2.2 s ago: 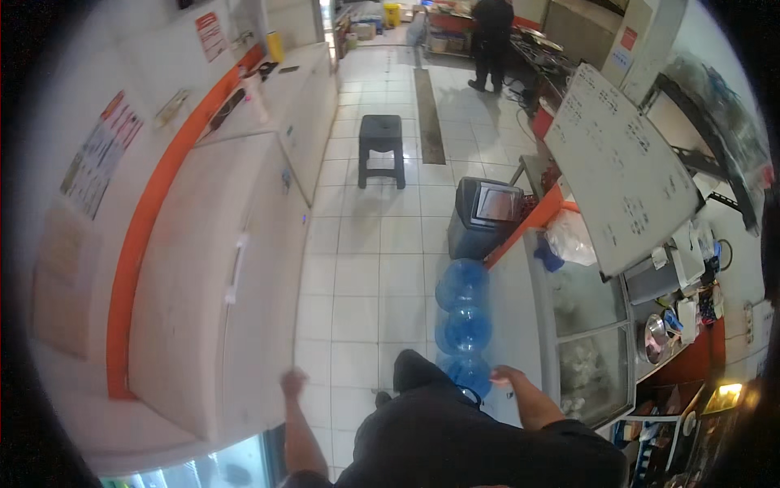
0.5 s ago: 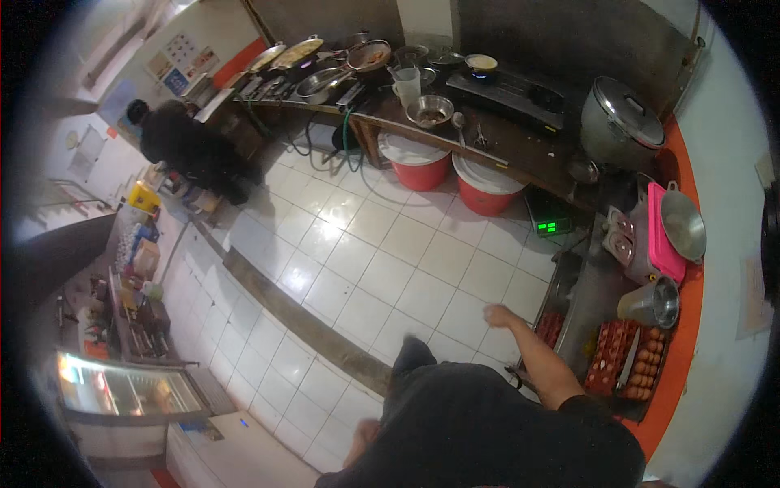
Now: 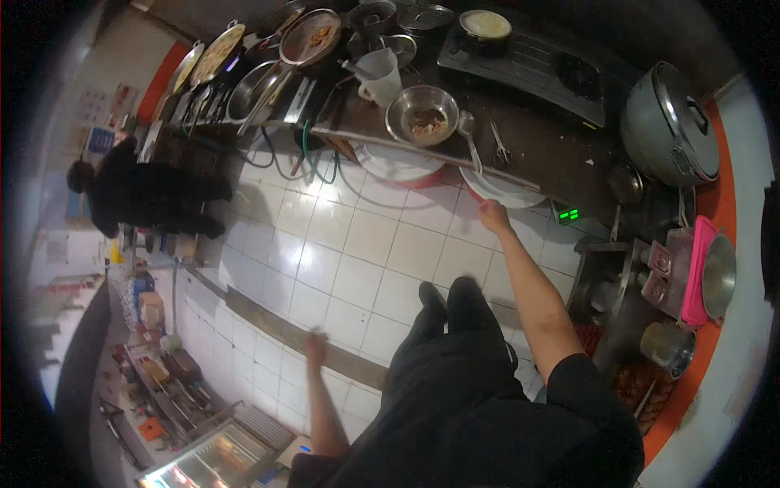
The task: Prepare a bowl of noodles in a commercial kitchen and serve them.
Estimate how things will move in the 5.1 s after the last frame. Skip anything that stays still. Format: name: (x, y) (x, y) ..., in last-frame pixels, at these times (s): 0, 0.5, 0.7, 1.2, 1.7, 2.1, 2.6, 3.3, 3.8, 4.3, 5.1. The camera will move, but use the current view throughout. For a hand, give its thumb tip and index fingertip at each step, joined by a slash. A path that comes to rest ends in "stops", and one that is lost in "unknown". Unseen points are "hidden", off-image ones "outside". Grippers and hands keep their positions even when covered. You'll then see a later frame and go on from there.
metal serving spoon: (469, 135) (481, 136) (503, 107) (501, 15) (503, 27) (502, 3) (510, 20) (527, 122) (501, 128) (502, 115) (502, 115)
saucepan with black handle: (484, 27) (484, 27) (484, 27) (484, 27) (484, 27) (484, 27) (484, 27) (484, 27) (484, 27) (496, 29) (469, 21)
mesh noodle strainer with wooden handle: hidden (400, 49) (400, 49) (400, 49) (400, 49) (400, 49) (400, 49) (400, 49) (407, 52) (407, 47) (256, 114)
yellow noodles: (485, 23) (485, 23) (485, 23) (485, 23) (494, 32) (493, 28) (499, 40) (510, 47) (510, 47) (504, 47) (483, 40)
left hand: (326, 336)/(325, 331) (350, 288)/(350, 281) (399, 218)/(403, 213) (480, 117)/(479, 120) (485, 114)/(485, 114) (485, 108)/(483, 111) (463, 86)/(462, 88) (353, 107)/(359, 108) (363, 54)/(357, 56) (368, 32)/(369, 38) (197, 162)/(212, 160)
right hand: (481, 211)/(484, 210) (483, 172)/(489, 169) (515, 154)/(521, 150) (529, 42)/(529, 39) (523, 53)/(523, 53) (534, 40)/(531, 31) (538, 51)/(533, 44) (537, 150)/(538, 148) (511, 146)/(513, 143) (486, 63)/(475, 67) (503, 65)/(501, 79)

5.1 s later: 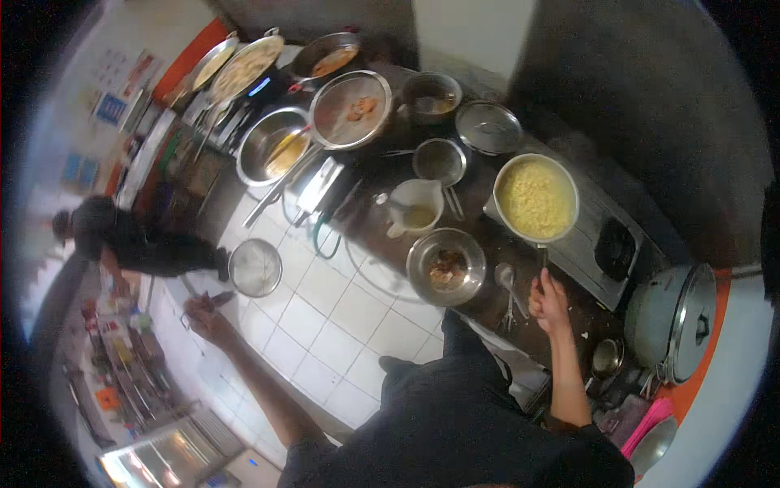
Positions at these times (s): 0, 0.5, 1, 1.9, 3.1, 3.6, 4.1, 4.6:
saucepan with black handle: (536, 199) (283, 337) (174, 413) (126, 421) (100, 388) stops
mesh noodle strainer with wooden handle: (255, 267) (263, 449) (241, 470) (179, 455) (110, 398) (107, 390) stops
yellow noodles: (536, 199) (326, 289) (196, 388) (142, 411) (108, 380) (107, 378) (109, 380) (109, 387)
left hand: (188, 306)/(205, 301) (244, 468)/(250, 465) outside (171, 475)/(176, 472) (110, 409)/(113, 406) (106, 397)/(108, 394) stops
right hand: (546, 270)/(536, 284) (363, 372)/(374, 382) (210, 398)/(219, 401) (141, 410)/(143, 410) (106, 377)/(107, 377) (107, 373)/(109, 372) stops

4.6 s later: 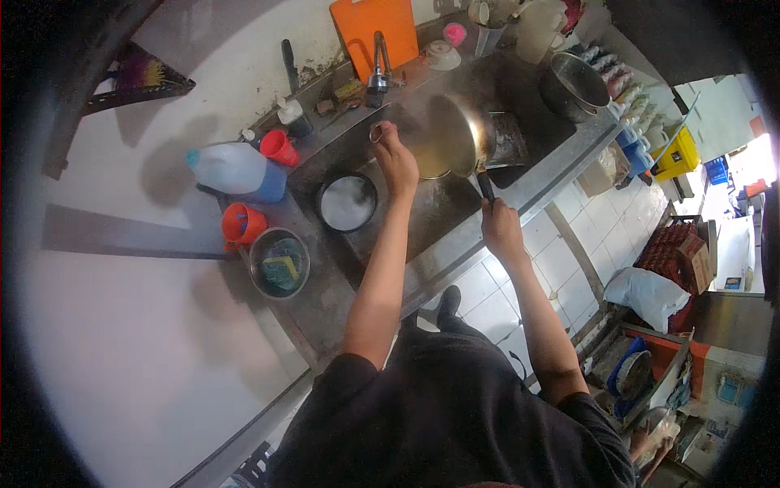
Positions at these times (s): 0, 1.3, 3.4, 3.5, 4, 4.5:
saucepan with black handle: (451, 137) (488, 164) (515, 192) (524, 189) (518, 177) (502, 176)
mesh noodle strainer with wooden handle: (424, 159) (385, 152) (396, 169) (407, 160) (401, 162) (398, 174)
yellow noodles: (429, 159) (385, 157) (397, 175) (408, 164) (405, 166) (401, 178)
left hand: (385, 125)/(395, 124) (317, 136)/(329, 145) (340, 143)/(343, 137) (341, 145)/(347, 141) (333, 145)/(342, 156) (318, 157)/(330, 160)
right hand: (485, 201)/(491, 213) (500, 222)/(488, 232) (526, 252)/(507, 264) (530, 254)/(510, 264) (533, 242)/(513, 254) (517, 234)/(500, 248)

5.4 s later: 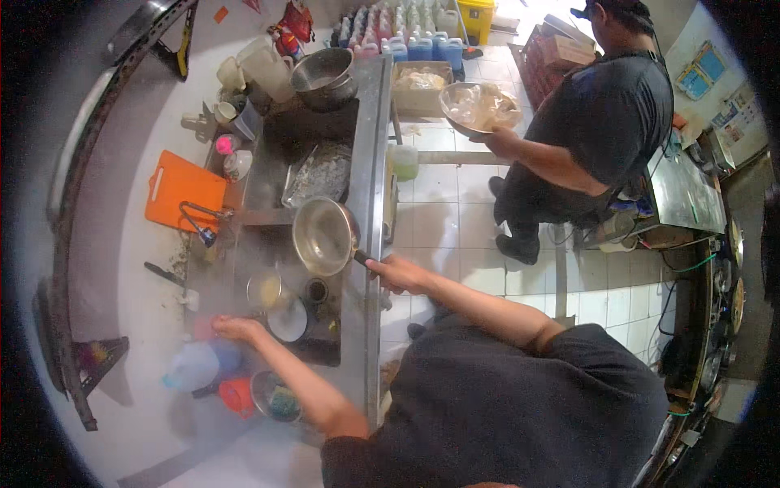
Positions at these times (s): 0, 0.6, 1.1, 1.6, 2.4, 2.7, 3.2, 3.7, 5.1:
saucepan with black handle: (325, 237) (329, 269) (322, 327) (542, 354) (642, 464) (639, 487) outside (668, 483) (693, 448)
mesh noodle strainer with wooden handle: (268, 290) (282, 308) (290, 342) (570, 356) (651, 464) outside outside (667, 480) (701, 451)
yellow noodles: (271, 290) (287, 305) (288, 327) (555, 347) (655, 467) outside outside (669, 483) hidden
left hand: (217, 317)/(220, 312) (232, 317)/(237, 309) (205, 377)/(223, 366) (518, 391)/(518, 376) (644, 455)/(647, 456) (654, 476)/(651, 480) (653, 483)/(649, 480) (667, 473)/(665, 471) (698, 455)/(693, 456)
right hand: (369, 259)/(374, 280) (388, 284)/(392, 301) (361, 328)/(363, 344) (525, 373)/(510, 386) (608, 474)/(605, 473) outside outside outside/(649, 487) (687, 459)/(687, 456)

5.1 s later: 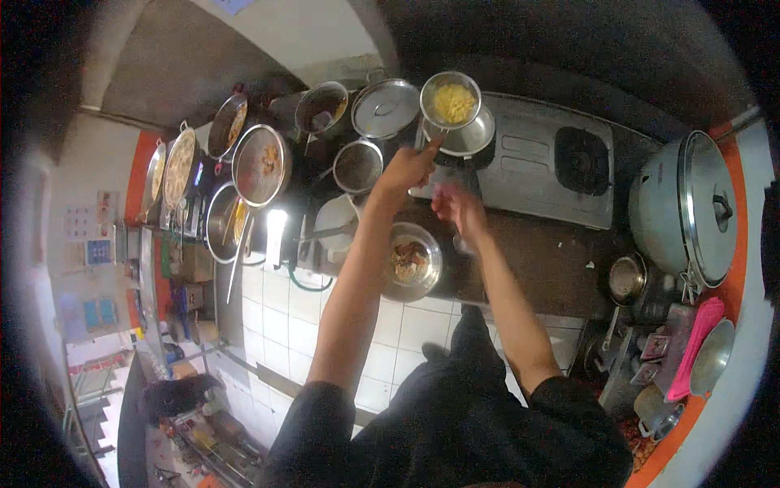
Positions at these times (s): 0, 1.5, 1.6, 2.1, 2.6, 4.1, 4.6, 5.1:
metal serving spoon: (463, 245) (463, 245) (463, 245) (463, 245) (463, 245) (451, 390) outside outside
mesh noodle strainer with wooden handle: (450, 100) (401, 255) (403, 254) (425, 188) (459, 121) (459, 121) (459, 121) hidden
steel mixing bowl: (407, 261) (407, 261) (407, 261) (407, 261) (402, 257) (421, 363) (470, 485) outside
yellow noodles: (452, 102) (406, 273) (408, 270) (400, 268) (405, 264) (422, 363) outside outside
left hand: (432, 144)/(433, 170) (341, 412)/(339, 406) (345, 403)/(342, 395) (383, 324)/(377, 314) (387, 297)/(389, 293) (398, 352)/(404, 348) (450, 460)/(458, 459) outside
right hand: (456, 183)/(442, 188) (438, 287)/(444, 280) (440, 287)/(446, 279) (467, 247)/(468, 242) (504, 172)/(513, 158) (482, 399)/(490, 385) outside outside

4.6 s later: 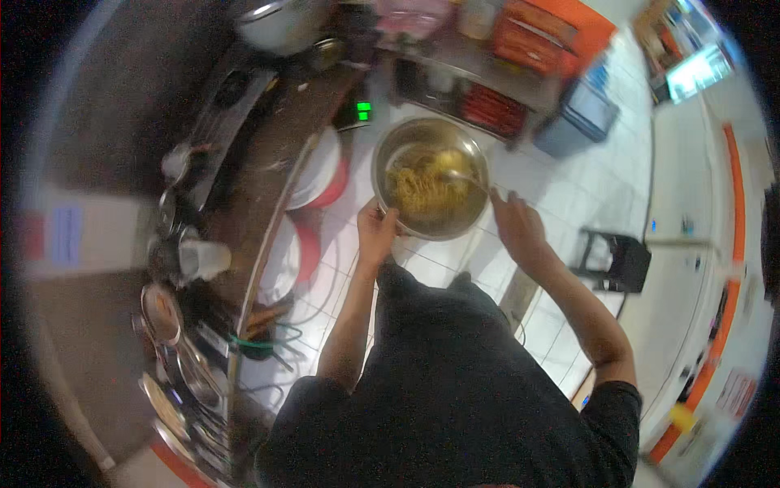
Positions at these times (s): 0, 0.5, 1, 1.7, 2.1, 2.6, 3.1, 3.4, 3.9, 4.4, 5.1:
metal serving spoon: (468, 179) (634, 230) (657, 198) (704, 166) (700, 126) (694, 84) (670, 38) (647, 11) outside outside outside
steel mixing bowl: (430, 178) (591, 218) (647, 176) (692, 145) (694, 113) (688, 77) (659, 37) (637, 14) outside outside outside
yellow noodles: (429, 188) (613, 220) (665, 161) (705, 140) (701, 107) (691, 71) (662, 32) (639, 8) outside outside outside
left hand: (392, 209)/(396, 199) (558, 214)/(561, 214) (625, 169)/(626, 171) (677, 130)/(677, 132) (678, 101)/(672, 102) (675, 67)/(671, 68) (651, 33)/(644, 27) (631, 16)/(626, 13) outside outside outside
right hand: (502, 223)/(496, 198) (621, 266)/(622, 254) (657, 226)/(657, 217) (700, 177)/(696, 179) (704, 140)/(703, 142) (699, 99)/(699, 100) (667, 41)/(668, 42) (645, 11)/(644, 13) outside outside outside

